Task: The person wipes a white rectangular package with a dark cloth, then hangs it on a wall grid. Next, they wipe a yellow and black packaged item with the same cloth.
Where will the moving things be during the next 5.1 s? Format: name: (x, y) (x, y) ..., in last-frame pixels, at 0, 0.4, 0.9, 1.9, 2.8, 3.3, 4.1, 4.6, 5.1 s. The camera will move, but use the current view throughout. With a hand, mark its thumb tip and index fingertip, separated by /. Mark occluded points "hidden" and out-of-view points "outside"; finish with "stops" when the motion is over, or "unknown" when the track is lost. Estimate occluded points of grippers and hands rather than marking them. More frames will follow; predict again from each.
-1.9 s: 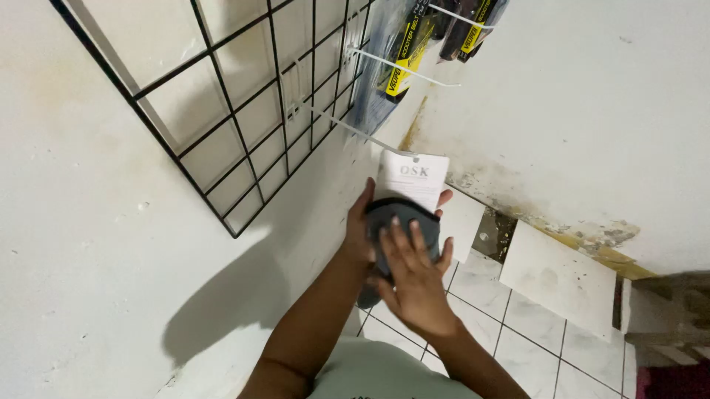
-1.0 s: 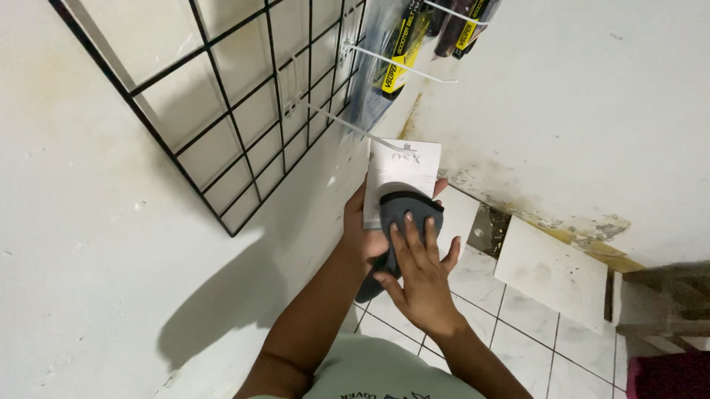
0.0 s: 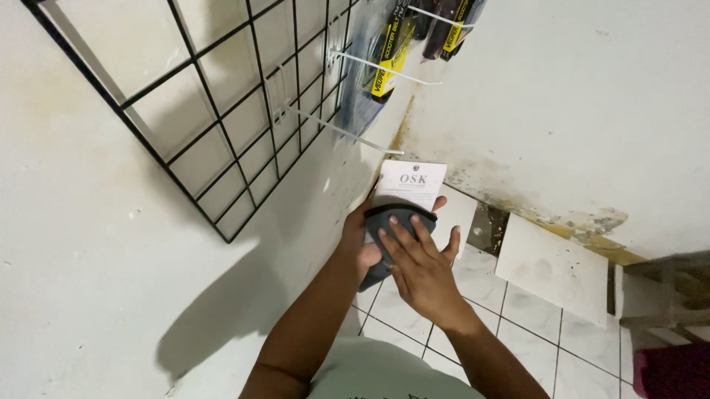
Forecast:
OSK brake pad package: (406, 199) (411, 199) (405, 203) (416, 211) (416, 203) (409, 190) (407, 202) (395, 202) (398, 205)
dark gray cloth: (395, 238) (400, 251) (441, 276) (423, 268) (397, 266) (392, 253) (389, 278) (403, 282) (408, 276)
left hand: (377, 200)/(421, 180) (370, 207)/(389, 203) (372, 188)/(416, 178) (385, 202)/(435, 193) (392, 207)/(441, 203) (379, 170)/(428, 177) (384, 194)/(422, 181) (375, 201)/(409, 180) (377, 203)/(409, 181)
right hand: (388, 262)/(379, 234) (397, 247)/(391, 213) (470, 231)/(447, 211) (413, 206)/(400, 194) (399, 225)/(382, 216) (393, 241)/(379, 235) (398, 261)/(380, 245) (415, 258)/(403, 245) (421, 254)/(413, 242)

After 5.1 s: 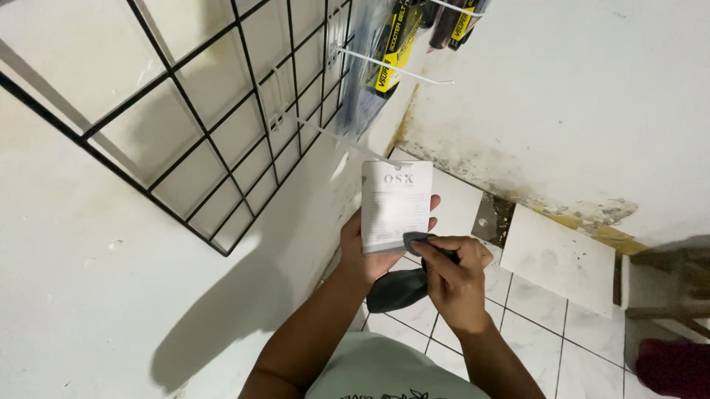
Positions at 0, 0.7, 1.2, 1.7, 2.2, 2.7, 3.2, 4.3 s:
OSK brake pad package: (397, 206) (398, 208) (408, 211) (417, 215) (424, 219) (411, 218) (414, 221) (420, 226)
dark gray cloth: (408, 279) (412, 279) (402, 283) (406, 260) (411, 264) (425, 273) stops
left hand: (376, 205)/(410, 181) (368, 195)/(412, 181) (377, 194)/(418, 200) (397, 204)/(436, 202) (394, 216)/(436, 206) (382, 215)/(408, 208) (392, 218)/(414, 213) (392, 217)/(419, 207)
right hand: (421, 256)/(413, 244) (435, 249)/(422, 241) (415, 243)/(402, 233) (403, 250)/(388, 241) (407, 248)/(396, 238) (445, 224)/(432, 213) (454, 213)/(442, 200) (422, 214)/(403, 202)

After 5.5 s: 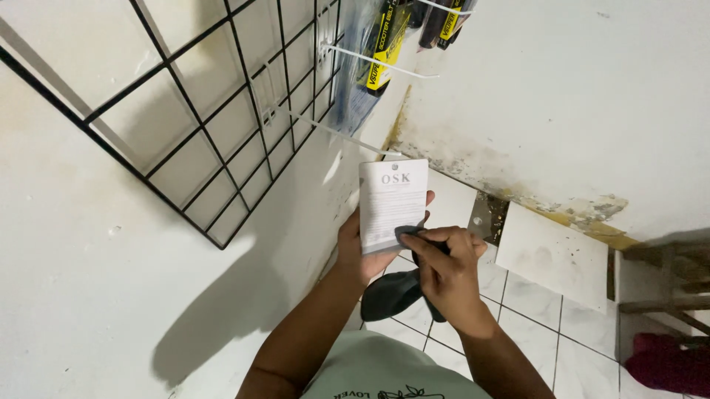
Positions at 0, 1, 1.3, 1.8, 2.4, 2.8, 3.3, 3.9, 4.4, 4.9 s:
OSK brake pad package: (394, 206) (421, 226) (415, 222) (418, 228) (402, 210) (389, 210) (385, 216) (400, 228) (387, 216) (390, 222)
dark gray cloth: (404, 284) (405, 285) (396, 283) (399, 285) (391, 286) (411, 280) (410, 277) (434, 258) (409, 285) (410, 284)
left hand: (356, 198)/(405, 182) (401, 223)/(432, 213) (400, 224)/(425, 199) (406, 229)/(446, 222) (368, 192)/(418, 197) (363, 212)/(391, 191) (364, 221)/(385, 208) (372, 231)/(393, 224) (376, 237)/(384, 211) (372, 234)/(387, 212)
right hand: (418, 247)/(400, 238) (417, 237)/(401, 232) (406, 256)/(393, 247) (413, 244)/(393, 243) (400, 265)/(385, 261) (431, 250)/(418, 244) (424, 248)/(410, 243) (453, 219)/(436, 212) (425, 252)/(406, 246) (428, 249)/(412, 245)

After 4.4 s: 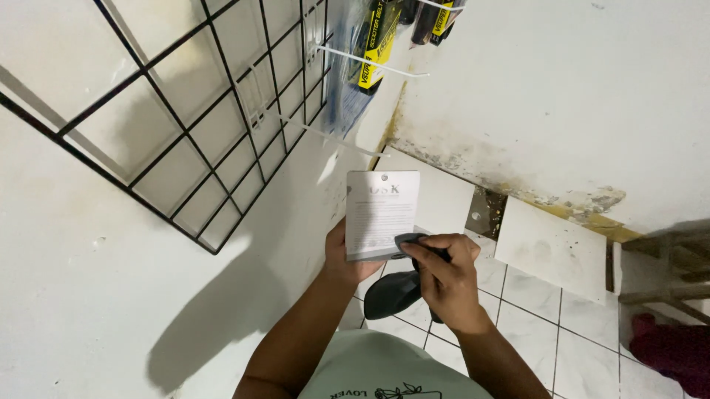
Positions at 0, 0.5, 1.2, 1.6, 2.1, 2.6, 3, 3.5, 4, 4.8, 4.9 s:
OSK brake pad package: (382, 215) (385, 221) (385, 221) (380, 209) (397, 218) (392, 193) (407, 209) (402, 194) (412, 209) stops
dark gray cloth: (404, 284) (405, 283) (411, 270) (400, 297) (425, 257) (388, 288) (420, 251) (389, 270) (406, 251) (391, 267) (401, 257)
left hand: (370, 236)/(378, 210) (367, 233)/(381, 211) (362, 224)/(383, 207) (357, 214)/(381, 201) (368, 209)/(396, 201) (359, 193)/(379, 185) (385, 205)/(410, 187) (371, 195)/(395, 180) (385, 208)/(407, 193) (379, 205)/(399, 194) (385, 212)/(405, 197)
right hand: (419, 251)/(401, 245) (423, 248)/(406, 244) (429, 226)/(408, 220) (409, 268)/(397, 257) (439, 195)/(419, 188) (400, 251)/(381, 243) (436, 190)/(415, 185) (403, 230)/(383, 224) (416, 197)/(397, 191) (401, 225)/(381, 221) (412, 205)/(392, 200)

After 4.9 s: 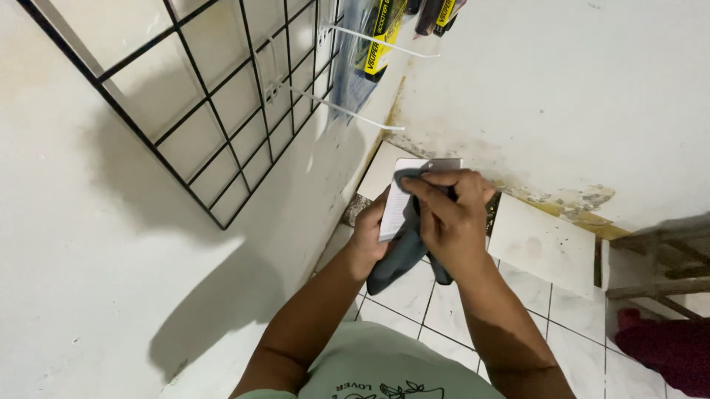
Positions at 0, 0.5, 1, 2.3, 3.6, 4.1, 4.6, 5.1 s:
OSK brake pad package: (416, 199) (407, 189) (412, 202) (411, 223) (406, 211) (409, 218) (412, 224) (405, 214)
dark gray cloth: (409, 241) (388, 259) (394, 274) (423, 259) (434, 248) (427, 244) (431, 258) (431, 252)
left hand: (389, 201)/(409, 188) (381, 191)/(406, 184) (401, 201)/(431, 192) (393, 221)/(413, 198) (385, 214)/(407, 196) (389, 216)/(412, 201) (391, 218)/(418, 203) (385, 209)/(410, 193)
right hand: (421, 190)/(402, 184) (392, 223)/(375, 218) (403, 235)/(385, 229) (420, 196)/(400, 191) (453, 186)/(436, 178) (427, 202)/(406, 196) (426, 188)/(405, 181) (446, 184)/(427, 176)

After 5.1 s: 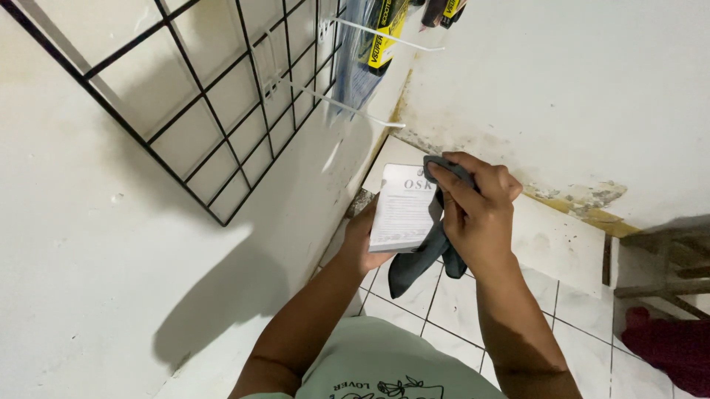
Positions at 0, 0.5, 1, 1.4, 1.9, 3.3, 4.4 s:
OSK brake pad package: (405, 207) (389, 187) (395, 188) (407, 191) (399, 191) (398, 190) (394, 180)
dark gray cloth: (429, 246) (414, 258) (420, 258) (395, 274) (430, 260) (410, 259) (399, 255)
left hand: (385, 203)/(409, 186) (380, 192)/(402, 173) (385, 192)/(403, 171) (393, 193)/(406, 170) (389, 191)/(396, 168) (350, 177)/(410, 155) (355, 174)/(405, 160)
right hand: (444, 177)/(425, 168) (432, 222)/(419, 215) (437, 223)/(423, 217) (404, 250)/(384, 245) (455, 221)/(453, 205) (421, 232)/(416, 217) (417, 231)/(409, 215)

